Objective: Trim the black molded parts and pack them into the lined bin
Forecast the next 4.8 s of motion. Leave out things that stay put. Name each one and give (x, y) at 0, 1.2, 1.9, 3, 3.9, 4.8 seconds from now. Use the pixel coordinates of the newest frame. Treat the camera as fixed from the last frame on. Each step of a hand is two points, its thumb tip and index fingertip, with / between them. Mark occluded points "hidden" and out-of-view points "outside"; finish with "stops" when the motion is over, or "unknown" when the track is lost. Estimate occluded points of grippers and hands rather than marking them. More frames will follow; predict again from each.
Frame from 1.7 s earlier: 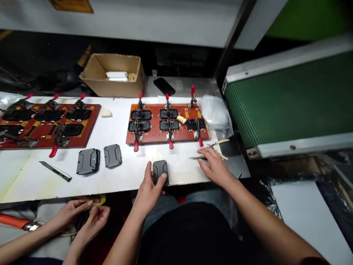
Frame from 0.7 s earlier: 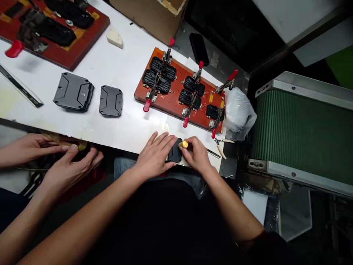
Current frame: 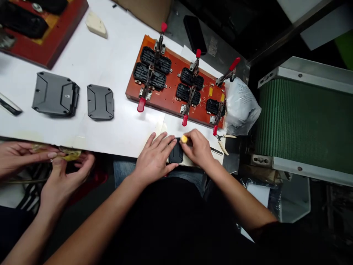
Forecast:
black molded plastic cover: (176, 151) (179, 155) (179, 155) (179, 152) (188, 159) (140, 197)
small yellow and white bottle: (184, 140) (190, 163) (186, 161) (184, 155) hidden (205, 99)
left hand: (177, 163)/(178, 141) (178, 165)/(180, 144) (178, 163)/(180, 143) (179, 163)/(180, 143) (148, 176)/(169, 153) (147, 199)/(134, 182)
right hand: (185, 147)/(185, 145) (186, 160)/(187, 157) (183, 154)/(182, 150) (186, 158)/(181, 154) (216, 106)/(217, 99) unknown

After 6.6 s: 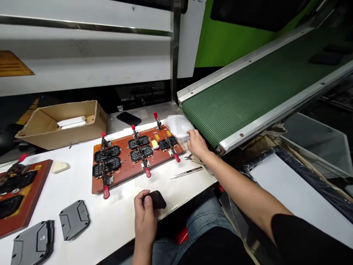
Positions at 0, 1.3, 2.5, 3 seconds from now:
black molded plastic cover: hidden (173, 212) (165, 228) (174, 209)
small clear plastic bag: hidden (182, 199) (177, 188) (169, 195)
right hand: (188, 143)/(185, 136) (184, 207)/(185, 206) (188, 193)/(185, 195) (180, 214)/(175, 214)

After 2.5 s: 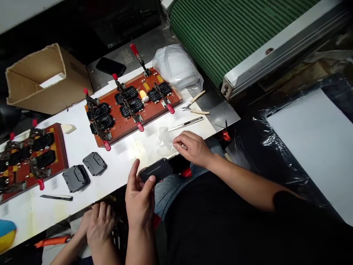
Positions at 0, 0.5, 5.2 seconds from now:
black molded plastic cover: (157, 172) (167, 157) hidden
small clear plastic bag: (165, 140) (160, 147) hidden
small white box: (53, 80) (53, 80) outside
left hand: (155, 173)/(140, 160) (128, 188)/(130, 189) (30, 151)/outside
right hand: (177, 144)/(175, 146) (165, 162)/(162, 162) (170, 146)/(170, 147)

